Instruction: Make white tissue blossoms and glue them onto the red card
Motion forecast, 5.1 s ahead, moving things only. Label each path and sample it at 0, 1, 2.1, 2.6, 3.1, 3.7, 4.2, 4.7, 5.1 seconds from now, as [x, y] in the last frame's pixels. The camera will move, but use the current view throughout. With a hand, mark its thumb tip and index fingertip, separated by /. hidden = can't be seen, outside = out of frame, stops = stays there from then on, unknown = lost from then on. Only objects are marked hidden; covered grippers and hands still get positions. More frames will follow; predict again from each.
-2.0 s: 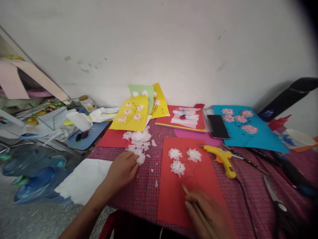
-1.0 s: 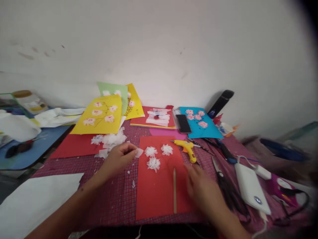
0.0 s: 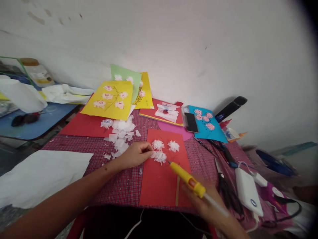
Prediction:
yellow hot glue gun: [189, 180] [171, 183] [169, 179] [172, 163] [185, 156] [203, 149] [198, 144] [193, 146] [193, 146]
wooden stick: [177, 190] [177, 190] [177, 190] [177, 190] [177, 190] [177, 190] [177, 190] [177, 190] [180, 178]
right hand: [186, 186]/[188, 190] [177, 192]/[175, 192] [175, 186]/[177, 191] [173, 172]/[175, 176] [184, 164]/[185, 170] [202, 148]/[198, 153] [199, 143]/[194, 150] unknown

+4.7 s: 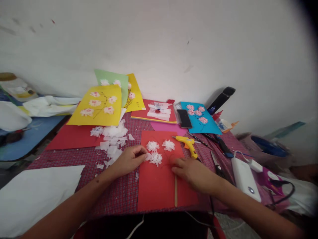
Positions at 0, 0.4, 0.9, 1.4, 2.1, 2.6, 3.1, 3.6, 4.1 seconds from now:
wooden stick: [176, 188] [176, 179] [176, 165] [177, 160] [178, 174] [171, 178] [167, 173] [166, 171] [164, 166]
small white tissue piece: [149, 157] [147, 157] [151, 164] [154, 168] [155, 179] [157, 176] [154, 166] [153, 164] [155, 162]
left hand: [146, 155]/[146, 158] [148, 156]/[146, 157] [152, 162]/[152, 166] [152, 172]/[157, 165] [154, 181]/[157, 178] [153, 177]/[152, 179] [150, 167]/[149, 169] [150, 167]/[150, 168] [152, 166]/[153, 167]

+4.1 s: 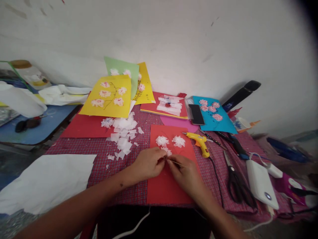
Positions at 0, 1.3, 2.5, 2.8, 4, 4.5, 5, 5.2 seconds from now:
yellow hot glue gun: [199, 140] [199, 140] [199, 140] [199, 140] [200, 139] [218, 137] [214, 164] [210, 162]
wooden stick: [176, 163] [207, 176] [214, 188] [165, 189] [151, 169] stops
small white tissue piece: hidden hidden hidden hidden [168, 158] [178, 190] stops
left hand: [163, 161]/[163, 162] [156, 163]/[164, 160] [117, 158]/[119, 154] [119, 146]/[122, 142] [167, 157]/[168, 161] [174, 192]/[178, 197] [176, 191]/[182, 196] [175, 192]/[182, 196]
right hand: [170, 161]/[165, 160] [193, 172]/[190, 172] [198, 185]/[192, 177] [163, 186]/[152, 176] [206, 151]/[207, 148] [214, 147]/[214, 146] [214, 173]/[211, 175] [209, 171]/[205, 172]

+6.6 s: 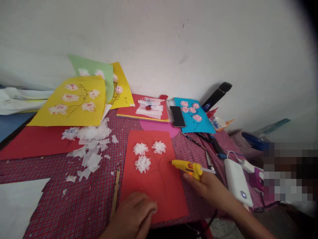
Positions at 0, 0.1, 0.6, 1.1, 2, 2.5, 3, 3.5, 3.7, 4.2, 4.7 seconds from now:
yellow hot glue gun: [188, 167] [189, 169] [183, 167] [185, 170] [188, 168] [185, 169] [183, 170] [187, 174] [188, 173] [192, 172] [196, 172]
right hand: [186, 175]/[183, 178] [186, 177]/[184, 180] [180, 174]/[180, 182] [182, 178]/[176, 176] [185, 176]/[182, 178] [182, 177]/[177, 174] [180, 178]/[178, 181] [184, 181]/[178, 181] [185, 181]/[180, 180] [188, 180]/[184, 183] [189, 180]/[186, 183]

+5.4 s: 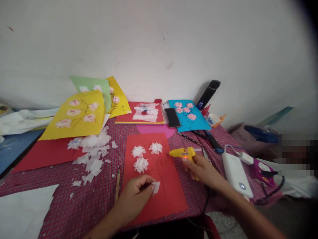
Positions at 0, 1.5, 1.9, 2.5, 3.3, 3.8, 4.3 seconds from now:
yellow hot glue gun: [185, 154] [182, 145] stops
wooden stick: [117, 187] [117, 187] [113, 214] [162, 197] [166, 176] [169, 180] [170, 182]
small white tissue piece: [156, 187] hidden [96, 192] [133, 186] [143, 190] [147, 195] [148, 197]
right hand: [182, 158]/[187, 169] [124, 207]/[124, 202] [112, 201]/[117, 198] [155, 199]/[150, 199] [162, 176]/[163, 175] [163, 183]/[163, 181] [164, 188]/[164, 183]

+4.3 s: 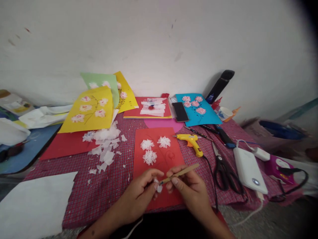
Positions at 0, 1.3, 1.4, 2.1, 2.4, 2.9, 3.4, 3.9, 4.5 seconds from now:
wooden stick: [179, 173] [191, 170] [191, 170] [185, 135] [179, 138] [179, 140] [179, 141] [180, 142] [182, 143]
small white tissue piece: [158, 186] [173, 187] [173, 186] hidden hidden hidden hidden hidden hidden
left hand: [158, 183]/[164, 178] [173, 185]/[179, 177] [173, 184]/[178, 175] [171, 151]/[175, 150] [171, 148]/[175, 148] [169, 148]/[172, 148] [165, 151]/[168, 153] [168, 151]/[168, 154] [168, 151]/[168, 154]
right hand: [174, 178]/[174, 173] [181, 174]/[182, 178] [182, 173]/[181, 174] [177, 143]/[178, 149] [174, 144]/[173, 147] [173, 145]/[172, 148] [174, 145]/[174, 149] [175, 145]/[175, 149] [179, 145]/[178, 148]

